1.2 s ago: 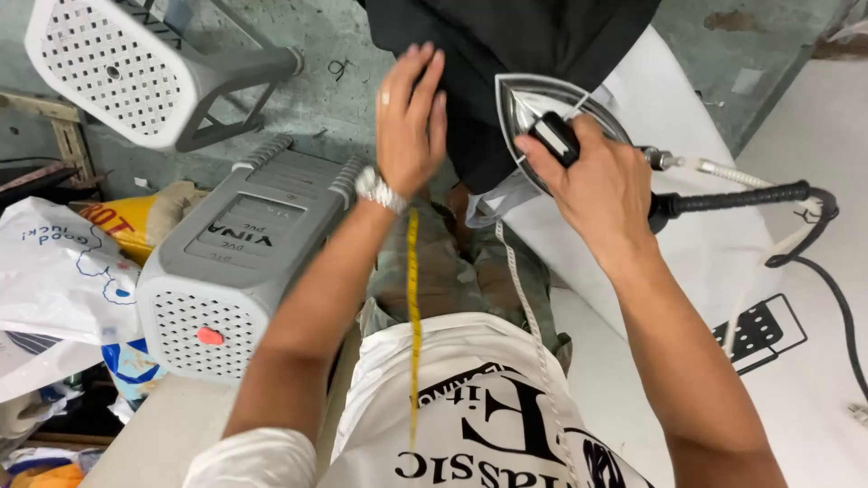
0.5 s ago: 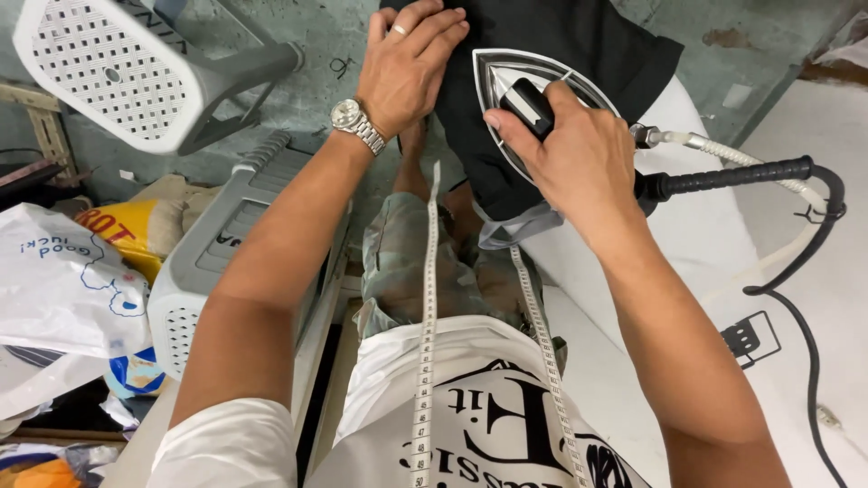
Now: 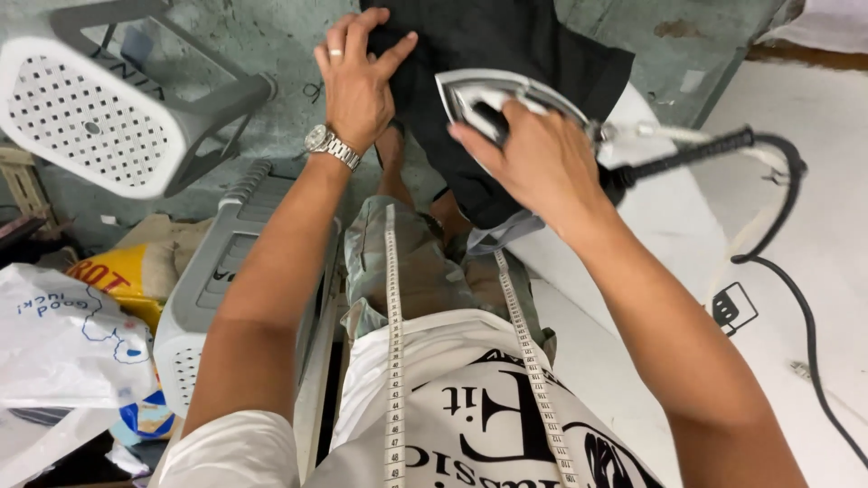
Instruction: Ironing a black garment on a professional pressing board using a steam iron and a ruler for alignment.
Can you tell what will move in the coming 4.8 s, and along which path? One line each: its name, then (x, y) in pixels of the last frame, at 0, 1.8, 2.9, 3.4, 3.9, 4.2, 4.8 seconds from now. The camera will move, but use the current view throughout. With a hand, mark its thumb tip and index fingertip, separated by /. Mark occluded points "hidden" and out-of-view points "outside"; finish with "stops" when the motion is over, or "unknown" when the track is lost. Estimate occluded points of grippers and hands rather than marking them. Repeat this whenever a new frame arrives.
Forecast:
steam iron: (522, 125) (573, 134) hidden (576, 198) (670, 345) (702, 399) (709, 332)
black garment: (495, 61) hidden (510, 80) (510, 80) (510, 80) (510, 80) (501, 107)
yellow ruler: hidden (616, 276) (596, 250) (473, 253) (510, 125) (517, 123) (637, 290)
right hand: (455, 131)/(507, 125) (568, 86)/(581, 64) unknown

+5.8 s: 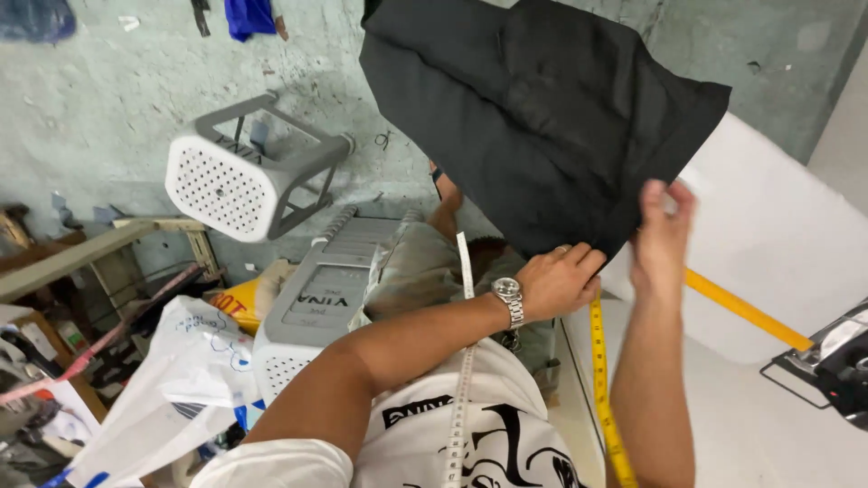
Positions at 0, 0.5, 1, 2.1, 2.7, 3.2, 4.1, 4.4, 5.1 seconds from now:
steam iron: (848, 366) (848, 366) (848, 366) (848, 366) (848, 366) (848, 366) (708, 258) (622, 177) (520, 125)
black garment: (542, 115) (528, 105) (519, 75) (523, 83) (514, 78) (494, 86) (508, 98) (507, 90) (501, 61)
left hand: (590, 281)/(589, 264) (417, 107)/(404, 60) (382, 76)/(382, 70) (367, 19)/(386, 13) (457, 106)/(467, 71) (450, 120)/(468, 77) (464, 125)/(473, 81) (468, 115)/(476, 71) (425, 85)/(419, 37)
right hand: (650, 185)/(668, 181) (585, 171)/(628, 148) (480, 132)/(488, 105) (464, 130)/(477, 81) (471, 134)/(482, 92) outside (736, 246)/(756, 273) (577, 172)/(627, 172) (468, 120)/(525, 116)

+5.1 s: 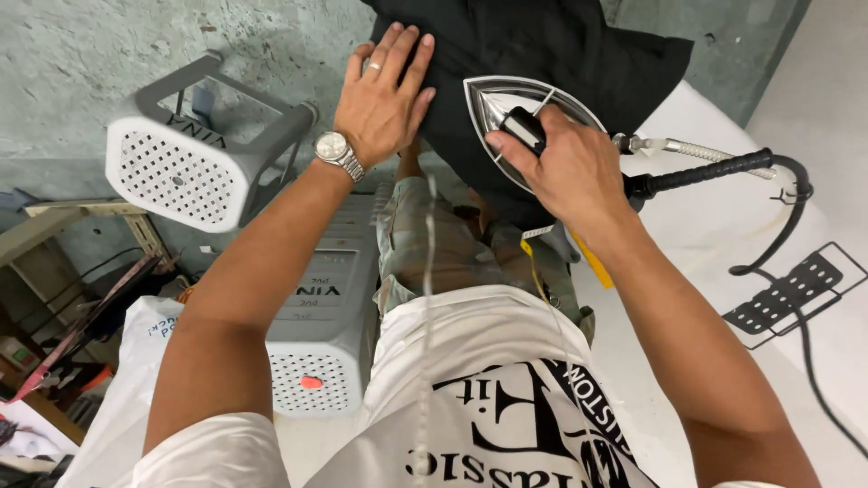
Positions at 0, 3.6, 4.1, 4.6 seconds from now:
steam iron: (536, 133) (502, 86) (479, 81) (534, 112)
black garment: (522, 68) (496, 69) (477, 74) (452, 80)
left hand: (436, 87)/(434, 35) (399, 2)/(374, 17) unknown
right hand: (494, 136)/(545, 128) (450, 71)/(508, 73) (432, 52)/(493, 61) (514, 96)/(562, 113)

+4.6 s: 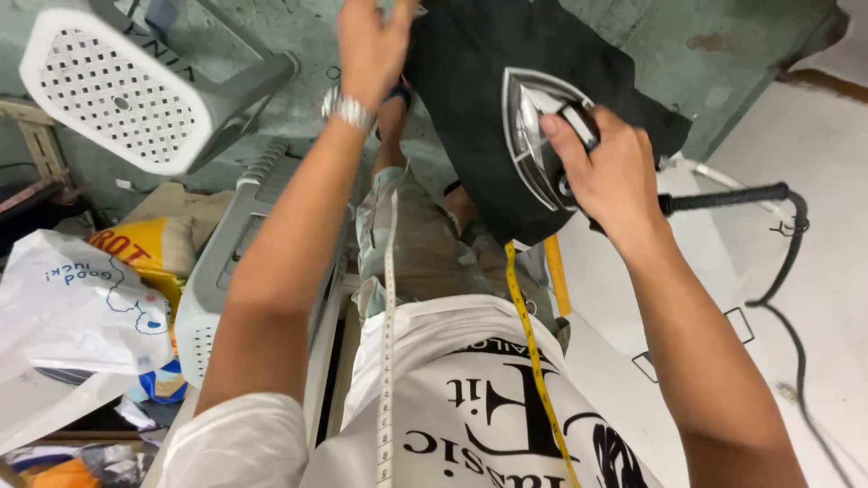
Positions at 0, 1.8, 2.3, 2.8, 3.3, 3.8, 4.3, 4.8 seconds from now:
steam iron: (559, 138) (565, 184) (545, 144) (523, 123) (572, 191) (598, 155) (654, 249) (676, 271)
black garment: (509, 88) hidden (568, 121) (577, 133) (594, 155) (549, 173) (514, 140) (552, 148)
right hand: (550, 119)/(584, 147) (532, 175)/(568, 180) (507, 135)/(557, 149) (472, 108)/(514, 106) (542, 191)/(569, 179) (599, 119)/(617, 112) (653, 228)/(675, 268) (683, 254)/(694, 293)

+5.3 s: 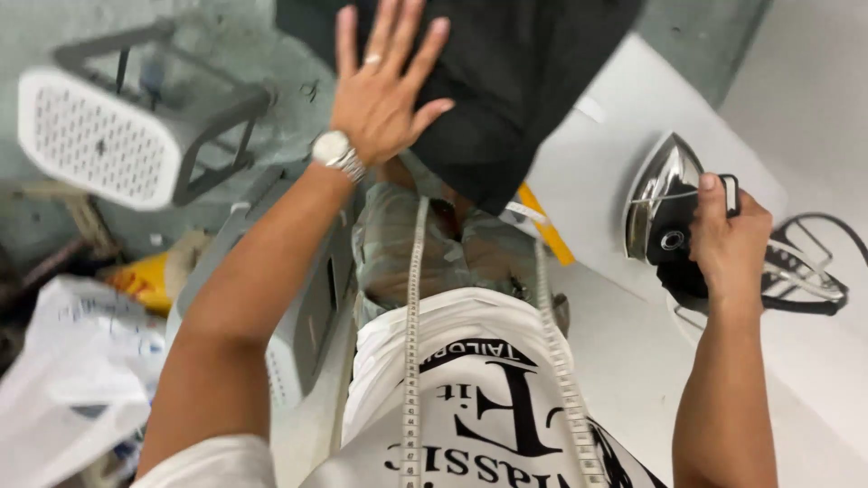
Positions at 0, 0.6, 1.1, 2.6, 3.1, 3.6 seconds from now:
steam iron: (675, 217) (752, 296) (740, 297) (740, 297) (740, 297) (754, 312)
black garment: (481, 75) (420, 29) (448, 61) (465, 63) stops
left hand: (457, 105)/(443, 24) (492, 199)/(473, 180) (494, 175)/(486, 166) (286, 5)/outside (458, 105)/(442, 23) (312, 79)/(309, 48)
right hand: (712, 174)/(713, 216) (808, 260)/(769, 289) (631, 205)/(626, 190) (622, 66)/(653, 51) (753, 271)/(755, 260) (835, 300)/(795, 316)

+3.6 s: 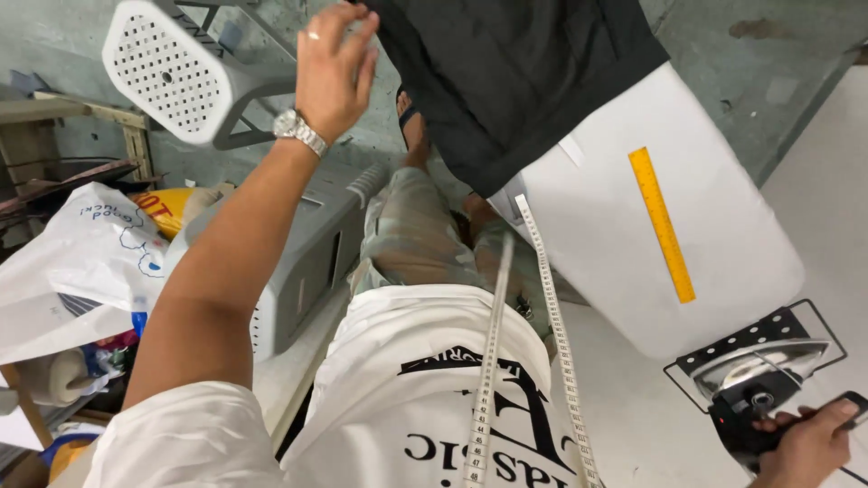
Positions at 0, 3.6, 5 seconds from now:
steam iron: (759, 393) (461, 53) (792, 189)
black garment: (515, 75) hidden (538, 81)
yellow ruler: (660, 225) (660, 225) (641, 246)
right hand: (851, 402)/(804, 411) (408, 50)/(476, 56) (841, 121)/(822, 170)

